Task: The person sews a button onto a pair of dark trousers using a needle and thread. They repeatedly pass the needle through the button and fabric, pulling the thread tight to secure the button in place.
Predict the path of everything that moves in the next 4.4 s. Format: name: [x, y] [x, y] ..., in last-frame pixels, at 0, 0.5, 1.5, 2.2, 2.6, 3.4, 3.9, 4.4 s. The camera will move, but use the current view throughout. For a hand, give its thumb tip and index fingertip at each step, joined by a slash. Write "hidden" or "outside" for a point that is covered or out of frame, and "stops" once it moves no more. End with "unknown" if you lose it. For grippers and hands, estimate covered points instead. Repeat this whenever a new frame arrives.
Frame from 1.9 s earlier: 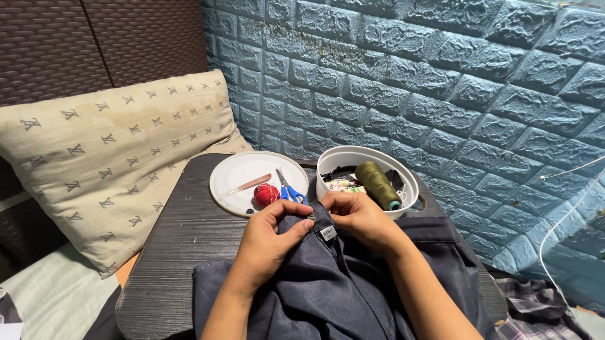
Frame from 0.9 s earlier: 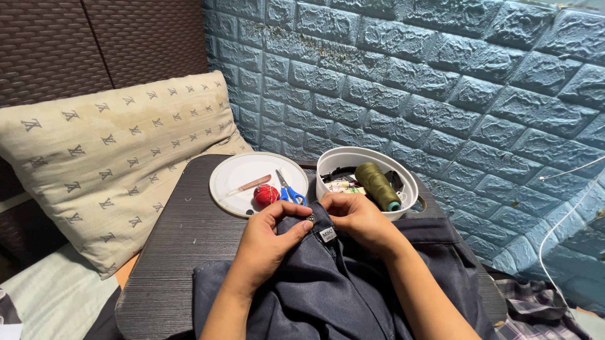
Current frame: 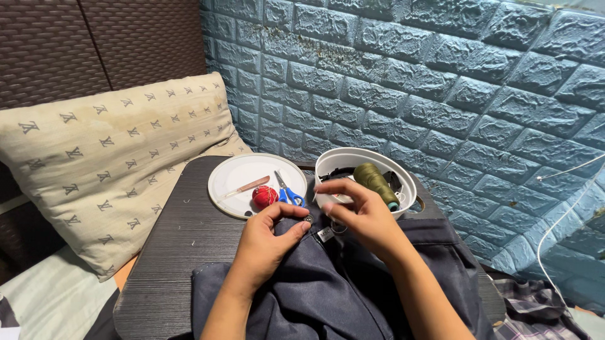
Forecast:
needle with white thread: [315, 201] [309, 219] [310, 219] [324, 213] [319, 220] [350, 203] [333, 215] [313, 224]
right hand: [324, 209]/[318, 191] [313, 228]/[313, 221] [317, 230]/[319, 216] [339, 213]/[334, 200] [320, 223]/[326, 224] [359, 205]/[357, 204] [347, 215]/[347, 201] [316, 231]/[317, 224]

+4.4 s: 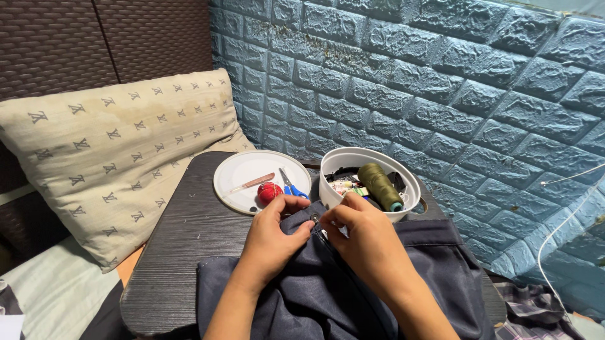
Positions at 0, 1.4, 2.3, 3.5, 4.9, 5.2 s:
needle with white thread: [320, 221] [341, 185] [322, 206] [325, 209] [368, 201] [347, 197]
left hand: [312, 225]/[304, 206] [307, 220]/[304, 205] [312, 224]/[305, 221] stops
right hand: [324, 229]/[325, 222] [342, 190]/[339, 189] [336, 191]/[328, 199] [330, 219]/[329, 223] [371, 194]/[375, 195] [360, 203]/[337, 186]

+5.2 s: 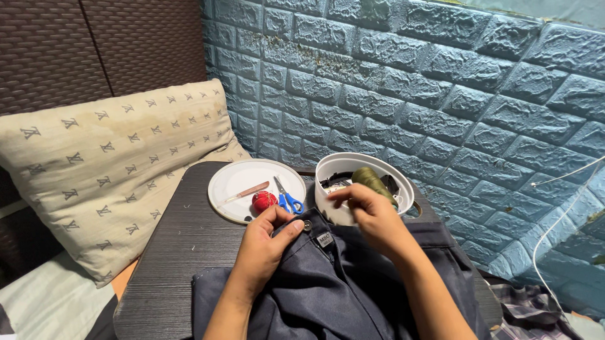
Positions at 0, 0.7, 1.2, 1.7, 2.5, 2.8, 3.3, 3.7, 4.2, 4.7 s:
needle with white thread: [340, 203] [317, 208] [357, 204] [318, 236] [413, 175] [372, 190] [316, 213] [396, 193] [462, 190] [361, 202]
left hand: [302, 223]/[297, 227] [300, 226]/[306, 221] [305, 228]/[300, 210] [306, 250]/[311, 241] [304, 235]/[304, 233] [309, 238]/[308, 232] [306, 233]/[310, 224] [306, 232]/[307, 227] [304, 231]/[305, 228] [312, 239]/[311, 230]
right hand: [354, 209]/[331, 192] [326, 219]/[319, 210] [362, 210]/[358, 199] [322, 240]/[310, 235] [423, 171]/[424, 170] [386, 194]/[382, 186] [327, 215]/[325, 209] [403, 192]/[406, 190] [467, 189]/[468, 196] [371, 203]/[367, 208]

